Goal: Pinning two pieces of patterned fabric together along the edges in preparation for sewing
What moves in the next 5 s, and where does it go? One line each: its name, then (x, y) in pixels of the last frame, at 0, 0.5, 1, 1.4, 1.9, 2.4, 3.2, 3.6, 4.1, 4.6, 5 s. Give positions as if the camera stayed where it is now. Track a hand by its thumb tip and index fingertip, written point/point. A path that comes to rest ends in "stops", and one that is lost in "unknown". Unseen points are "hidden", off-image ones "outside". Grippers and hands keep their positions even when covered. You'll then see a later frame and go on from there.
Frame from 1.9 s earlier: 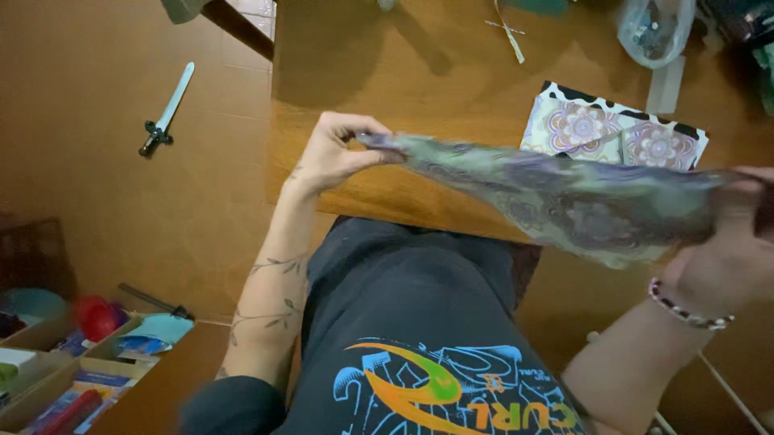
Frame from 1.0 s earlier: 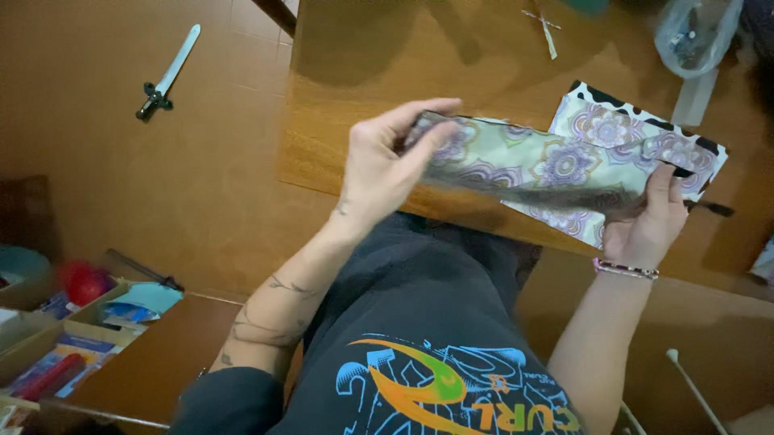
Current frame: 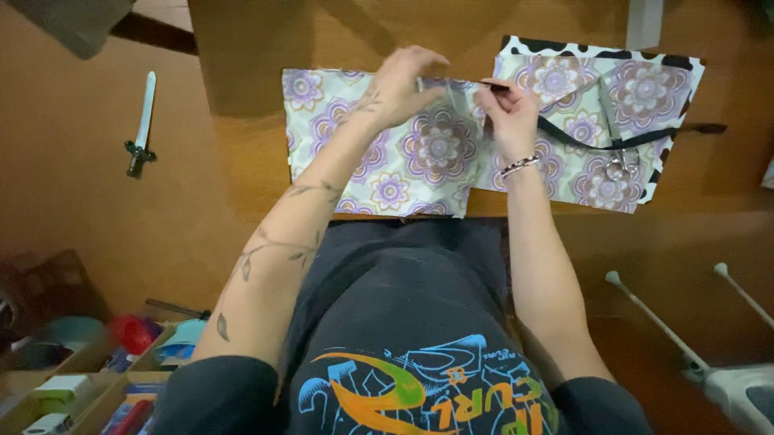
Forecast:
floral fabric panel layered with black zipper: (381, 147) (397, 135) (377, 149) (354, 151) (366, 152) (358, 132) (363, 118) stops
left hand: (445, 92)/(446, 65) (469, 83)/(471, 83) (432, 106)/(435, 98) (417, 96)/(417, 87) (431, 94)/(434, 83) (423, 114)/(421, 83) (433, 117)/(427, 83) stops
right hand: (479, 90)/(483, 82) (479, 81)/(486, 78) (447, 98)/(455, 95) (483, 84)/(490, 83) (449, 88)/(452, 80) (452, 80)/(453, 70) (467, 72)/(462, 67) (467, 79)/(456, 77) (454, 89)/(449, 75) (458, 89)/(453, 75) (461, 88)/(455, 73)

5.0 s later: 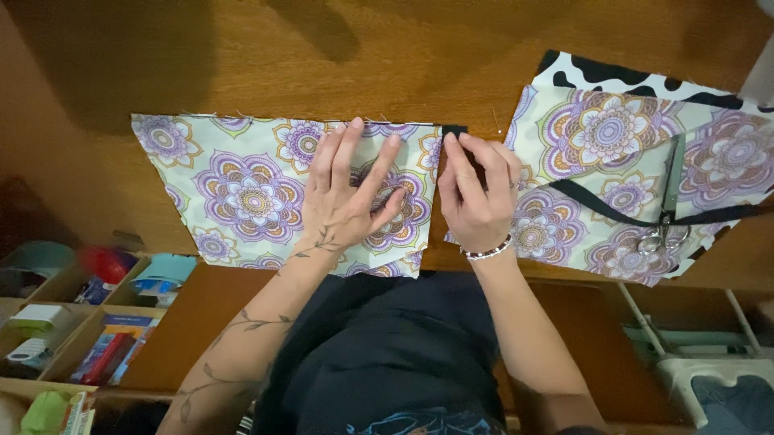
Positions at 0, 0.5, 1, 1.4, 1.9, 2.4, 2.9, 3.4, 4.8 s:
sewing pin: (497, 122) (497, 122) (497, 122) (497, 122) (497, 122) (497, 122) (497, 122) (411, 146) (419, 138)
left hand: (405, 186)/(401, 141) (404, 186)/(402, 140) (403, 186)/(400, 139) (404, 187)/(405, 143) (420, 193)/(416, 144) (418, 192)/(414, 142) stops
right hand: (455, 156)/(447, 135) (455, 157)/(440, 134) (454, 158)/(432, 136) (456, 159)/(432, 137) (454, 158)/(434, 134) (455, 157)/(434, 135) (486, 130)/(517, 114) (428, 147)/(422, 144) (429, 137)/(425, 135)

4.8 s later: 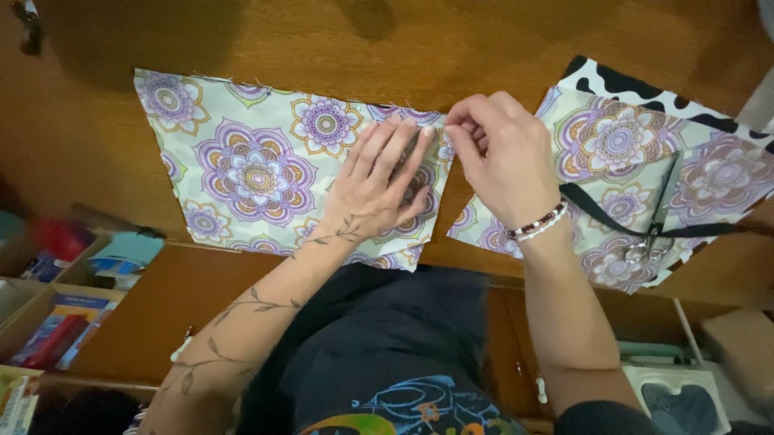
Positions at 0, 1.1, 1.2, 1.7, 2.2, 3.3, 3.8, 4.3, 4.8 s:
left hand: (430, 185)/(435, 133) (429, 186)/(425, 132) (430, 187)/(420, 138) (430, 188)/(416, 154) (428, 189)/(415, 152) (416, 195)/(409, 153) (416, 195)/(413, 142) (422, 193)/(413, 131) (414, 184)/(394, 119)
right hand: (454, 128)/(451, 124) (443, 122)/(441, 122) (441, 120)/(440, 121) (431, 121)/(447, 114) (422, 152)/(410, 128) (375, 115)/(383, 99) (448, 124)/(442, 106) (453, 156)/(454, 154) (456, 162)/(454, 161)

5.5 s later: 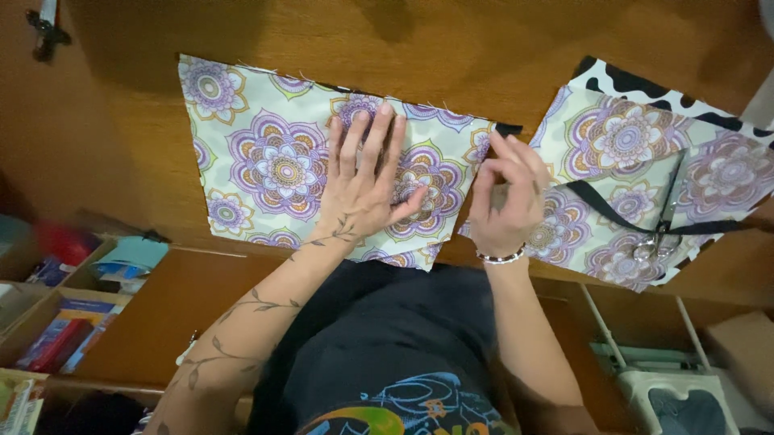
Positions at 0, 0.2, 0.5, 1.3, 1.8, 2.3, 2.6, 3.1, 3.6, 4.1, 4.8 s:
left hand: (427, 182)/(406, 119) (427, 182)/(404, 117) (428, 179)/(395, 111) (427, 176)/(395, 114) (426, 177)/(393, 114) (393, 158)/(376, 136) (389, 156)/(371, 148) (388, 157)/(371, 147) (381, 161)/(365, 155) (381, 163)/(360, 166) (411, 179)/(399, 141)
right hand: (483, 169)/(485, 157) (457, 171)/(458, 162) (455, 164)/(455, 155) (410, 119)/(404, 106) (412, 120)/(406, 114) (412, 120)/(410, 117) (413, 119)/(408, 116) (403, 112)/(397, 110) (400, 111)/(392, 112) (388, 112)/(416, 107) (388, 122)/(385, 114)

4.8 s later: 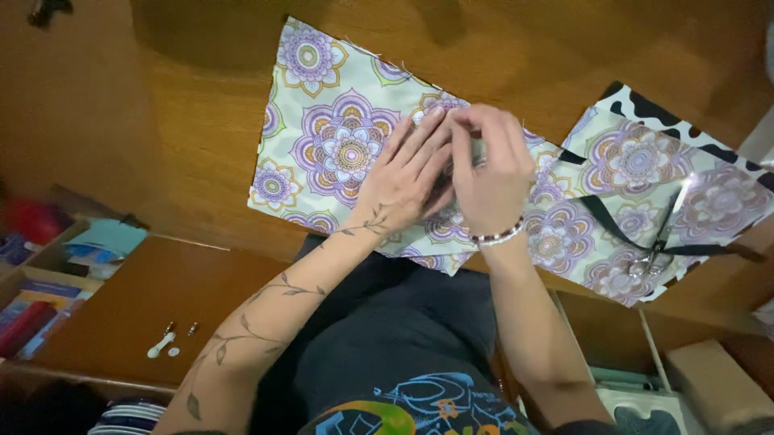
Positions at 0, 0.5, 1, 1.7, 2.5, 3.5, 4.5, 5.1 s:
left hand: (460, 176)/(457, 140) (465, 201)/(453, 134) (464, 184)/(464, 135) (421, 153)/(408, 91) (417, 152)/(406, 90) (408, 150)/(395, 96) (396, 149)/(385, 131) (402, 148)/(384, 98)
right hand: (455, 121)/(456, 113) (408, 85)/(414, 69) (492, 102)/(486, 84) (485, 121)/(483, 115) (430, 92)/(424, 88) (432, 98)/(425, 95) (417, 88)/(413, 88) (407, 85)/(433, 87)

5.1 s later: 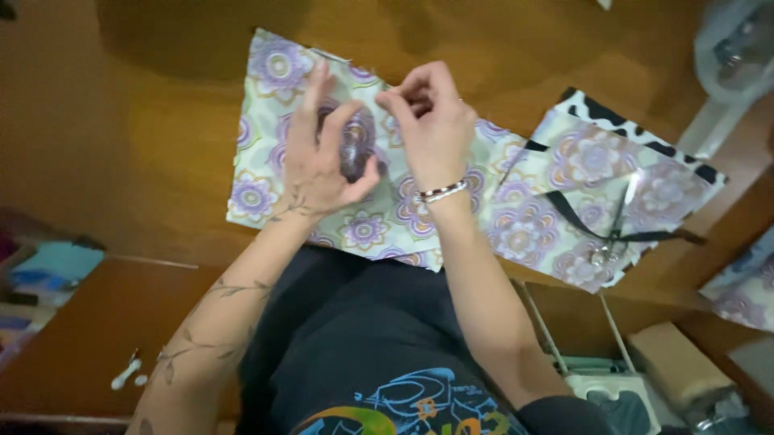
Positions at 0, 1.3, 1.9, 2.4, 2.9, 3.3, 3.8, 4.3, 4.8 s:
floral fabric panel layered with black zipper: (369, 163) (359, 178) (362, 169) (364, 169) (365, 164) stops
left hand: (377, 153)/(357, 105) (386, 152)/(362, 98) (375, 139)/(355, 82) (299, 48)/(290, 39) (278, 33)/(269, 21) (287, 30)/(263, 33) (290, 33)/(277, 31) (275, 24)/(267, 38) (280, 40)/(283, 33)
right hand: (379, 91)/(405, 93) (358, 81)/(356, 59) (393, 99)/(392, 95) (392, 102)/(390, 100) stops

